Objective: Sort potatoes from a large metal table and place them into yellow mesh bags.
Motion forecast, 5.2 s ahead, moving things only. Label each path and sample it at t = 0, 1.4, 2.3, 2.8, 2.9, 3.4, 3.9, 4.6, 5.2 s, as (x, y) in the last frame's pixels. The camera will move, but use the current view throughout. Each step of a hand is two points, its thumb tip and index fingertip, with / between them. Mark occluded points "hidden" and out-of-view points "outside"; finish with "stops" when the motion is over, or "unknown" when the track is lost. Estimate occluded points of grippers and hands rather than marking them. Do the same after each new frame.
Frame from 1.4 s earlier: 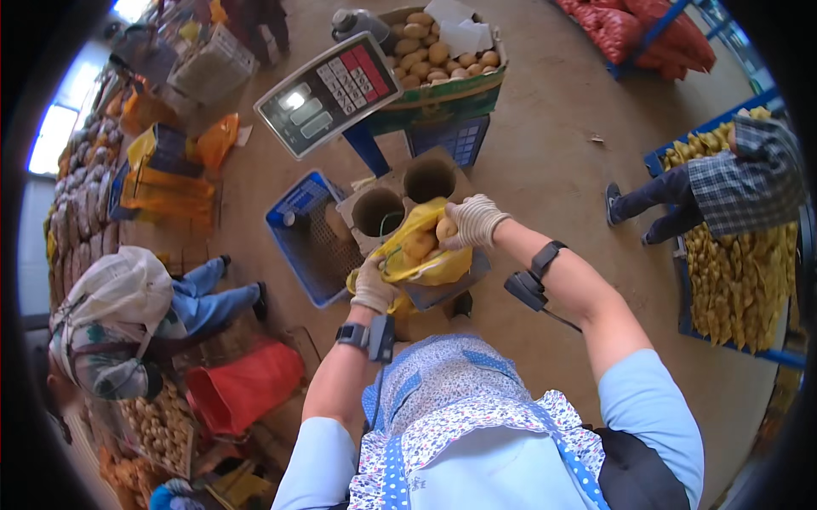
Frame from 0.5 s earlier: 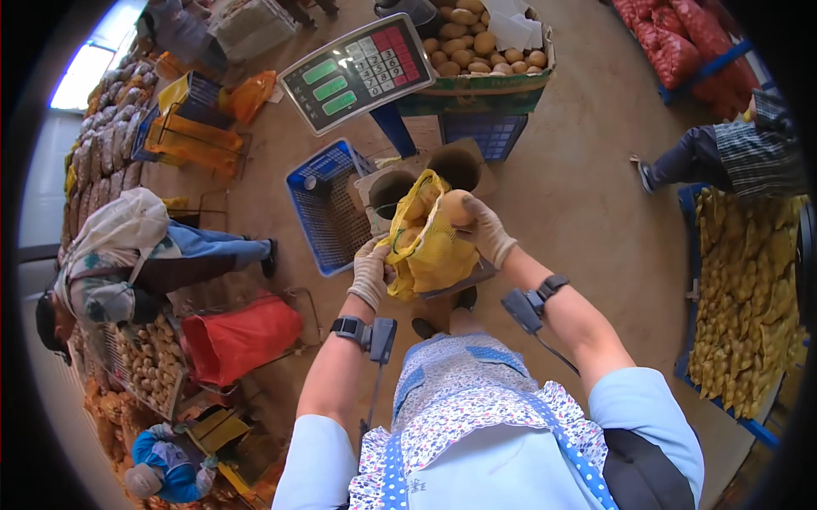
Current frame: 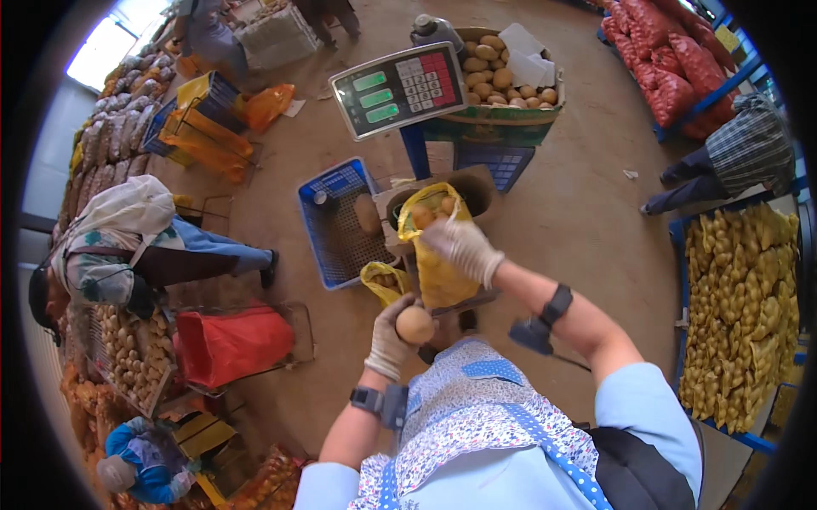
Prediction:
small round potato: (414, 324) (458, 424) (387, 449) (284, 494) (270, 500) (247, 497) (289, 509) hidden hidden
pale round potato: hidden hidden (367, 232) (238, 422) (238, 432) (215, 426) (220, 438) (216, 502) (180, 458)
left hand: (402, 299)/(412, 296) (434, 419)/(438, 411) (368, 458)/(372, 440) (291, 505)/(274, 486) outside/(259, 492) outside/(242, 490) outside/(281, 508) (214, 509)/(211, 499) (174, 463)/(176, 457)
right hand: (421, 245)/(425, 243) (423, 231)/(416, 226) (367, 248)/(356, 229) (221, 401)/(230, 429) (220, 413)/(230, 437) (199, 413)/(215, 429) (204, 430)/(222, 441) (196, 491)/(211, 495) (209, 423)/(217, 425)

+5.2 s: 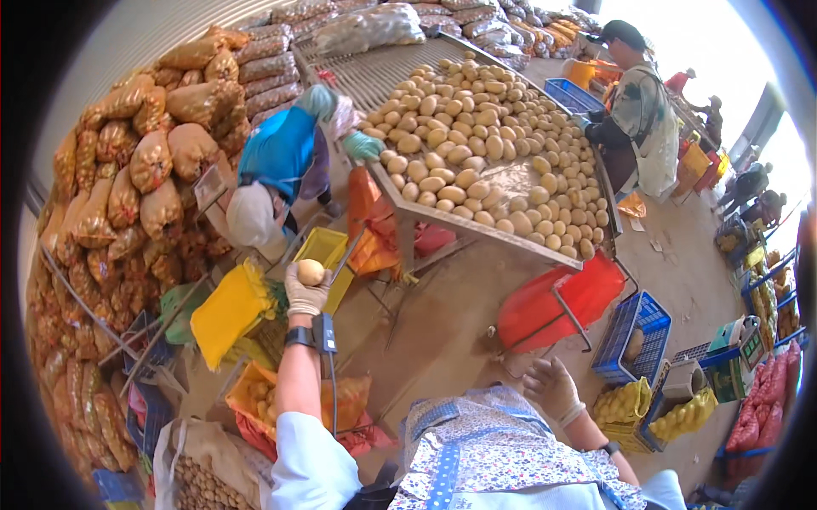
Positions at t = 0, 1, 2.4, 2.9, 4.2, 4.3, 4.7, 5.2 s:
pale round potato: (310, 272) (332, 276) hidden hidden hidden hidden hidden hidden
large oblong potato: hidden hidden (474, 174) (463, 163) (436, 169) (431, 172) (387, 227) (316, 290)
pale oval potato: hidden hidden hidden hidden (486, 160) (480, 153) (401, 196) hidden
left hand: (290, 260)/(303, 262) (318, 268)/(326, 274) (336, 261)/(327, 260) (429, 165)/(424, 174) (422, 151)/(445, 153) (417, 151)/(442, 150) (369, 205)/(396, 196) (304, 288)/(317, 286)
right hand: (558, 358)/(536, 362) (484, 269)/(492, 258) (463, 178)/(481, 168) (468, 157)/(459, 155) (482, 170)/(482, 149) (487, 150)/(476, 145) (417, 186)/(408, 186) (436, 180)/(435, 169)

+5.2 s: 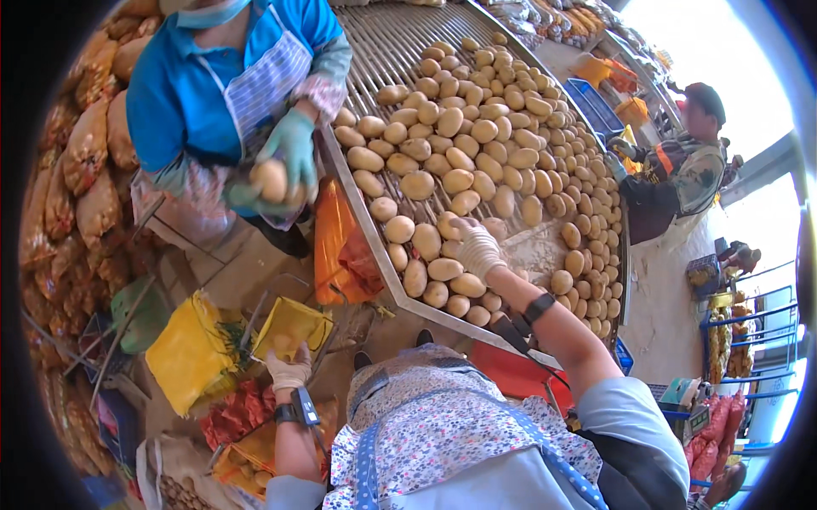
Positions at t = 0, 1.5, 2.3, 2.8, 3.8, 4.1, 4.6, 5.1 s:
tan oval potato: (449, 226) (418, 315) (356, 346) (278, 355) hidden hidden hidden hidden
rough oval potato: hidden hidden (451, 233) (298, 338) hidden hidden hidden hidden
smooth yellow potato: hidden hidden (480, 216) (305, 325) hidden hidden hidden hidden
tan oval potato: hidden hidden hidden hidden hidden hidden (507, 228) (316, 332)
left hand: (270, 345)/(285, 341) (391, 287)/(415, 281) (325, 332)/(351, 316) (279, 349)/(283, 342) (388, 280)/(387, 276) (407, 276)/(403, 272) (391, 287)/(396, 283) (290, 321)/(307, 312)
right hand: (448, 246)/(448, 228) (472, 257)/(446, 231) (499, 198)/(463, 205) (305, 317)/(307, 311) (501, 221)/(512, 206) (496, 256)/(497, 227) (496, 236)/(509, 221) (463, 257)/(467, 241)

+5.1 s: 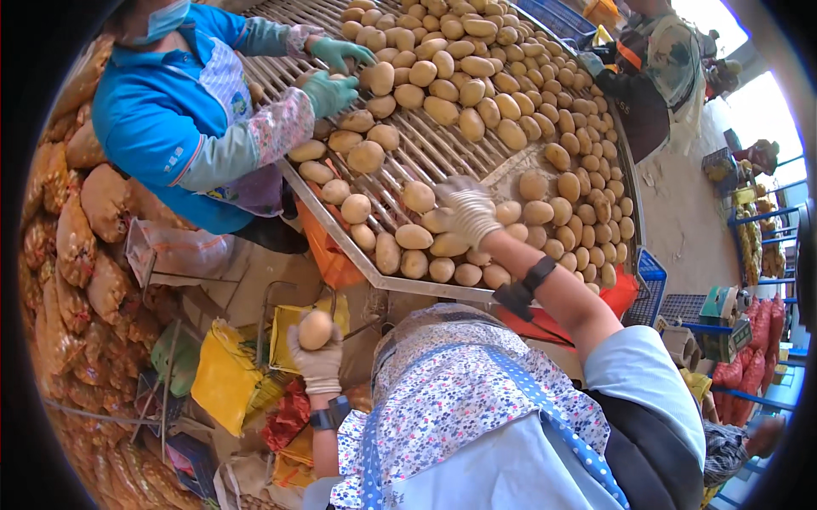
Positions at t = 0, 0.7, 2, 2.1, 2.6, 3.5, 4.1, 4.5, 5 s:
tan round potato: (417, 196) (404, 183) (297, 345) (296, 346) hidden hidden hidden hidden hidden
smooth oval potato: (440, 219) hidden (325, 357) (320, 358) hidden hidden hidden hidden hidden
tan oblong potato: hidden (414, 237) (414, 237) (414, 237) (414, 235) (432, 249) (376, 288) hidden hidden
pinkish oval potato: hidden hidden (433, 221) (433, 221) (427, 245) (417, 293) (377, 327) (300, 345) hidden
large pale potato: hidden hidden hidden hidden hidden hidden hidden (499, 195) (320, 272)
left hand: (288, 328)/(301, 314) (337, 271)/(333, 263) (291, 364)/(304, 348) (289, 363)/(302, 346) (303, 293)/(311, 282) (391, 250)/(422, 235) (346, 299)/(376, 276) (284, 357)/(299, 346) (304, 367)/(314, 359)
right hand: (436, 216)/(436, 197) (412, 207)/(400, 169) (294, 329)/(299, 343) (291, 331)/(297, 343) (413, 247)/(415, 216) (516, 189)/(522, 166) (495, 224)/(499, 211) (490, 194)/(496, 194) (325, 254)/(318, 267)

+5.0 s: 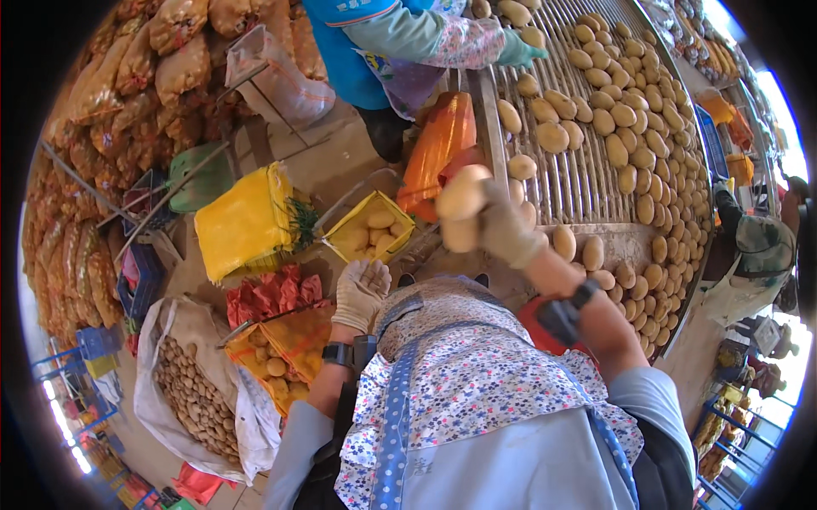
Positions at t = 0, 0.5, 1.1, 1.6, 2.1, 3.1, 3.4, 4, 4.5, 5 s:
yellow mesh bag: (370, 231) (370, 231) (370, 231) (370, 231) (370, 231) (347, 244) (342, 247) (341, 278) (438, 382) (495, 424)
metal wire bag stand: (368, 223) (368, 223) (368, 223) (368, 223) (384, 245) (403, 261) (392, 268) (406, 228) stops
large tan potato: hidden hidden (586, 242) (416, 241) (386, 237) hidden hidden hidden hidden hidden
left hand: (353, 262)/(366, 261) (323, 299)/(336, 298) (374, 269)/(383, 270) (357, 311)/(366, 308) (345, 257)/(347, 252) (336, 267)/(334, 262) (332, 273)/(331, 266) (337, 295)/(340, 281) (399, 391)/(413, 383) (501, 422)/(502, 420)
right hand: (485, 182)/(460, 187) (498, 235)/(502, 219) (579, 239)/(582, 223) (424, 224)/(414, 214) (438, 237)/(428, 214) (374, 187)/(378, 193) (357, 182)/(356, 181) (457, 352)/(458, 342) (464, 439)/(456, 430) (477, 448)/(467, 445)

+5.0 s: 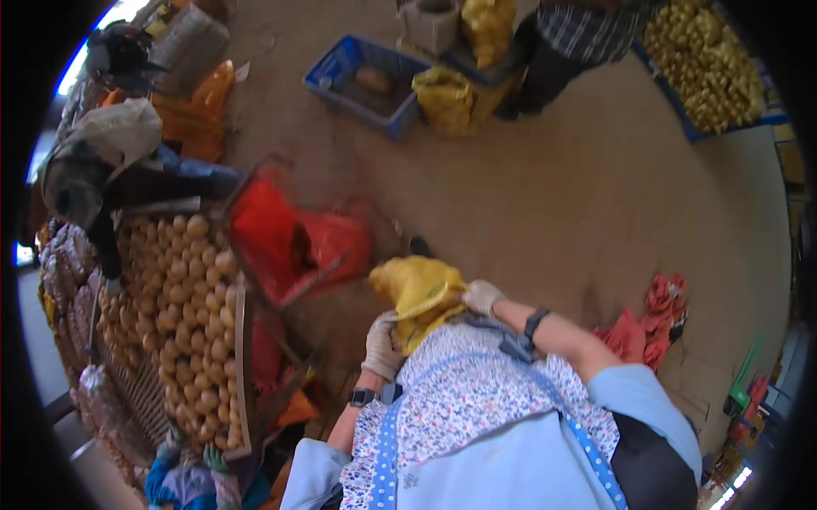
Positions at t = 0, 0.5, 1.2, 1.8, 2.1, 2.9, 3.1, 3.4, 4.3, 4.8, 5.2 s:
yellow mesh bag: (416, 296) (435, 194) (436, 128) (434, 134) (434, 134) (434, 134) (434, 134) (434, 134) (434, 134) (434, 134) hidden
metal wire bag stand: (338, 382) (338, 382) (338, 382) (338, 382) (338, 382) (338, 382) (338, 382) (338, 382) (375, 367) (374, 376) hidden
left hand: (392, 319)/(395, 311) (396, 200)/(401, 194) (424, 164)/(420, 174) (454, 257)/(449, 258) (512, 381)/(511, 383) (451, 382)/(450, 384) (412, 418)/(420, 417) (351, 437)/(352, 451) (370, 432)/(369, 429) (373, 429)/(371, 428) (329, 435)/(327, 440)
right hand: (459, 297)/(466, 300) (471, 196)/(477, 211) (464, 126)/(471, 133) (467, 128)/(472, 127) (476, 222)/(475, 223) (347, 294)/(348, 290) (310, 319)/(314, 314) (325, 303)/(328, 297) (344, 339)/(351, 331) (290, 382)/(290, 377) (231, 370)/(228, 366)

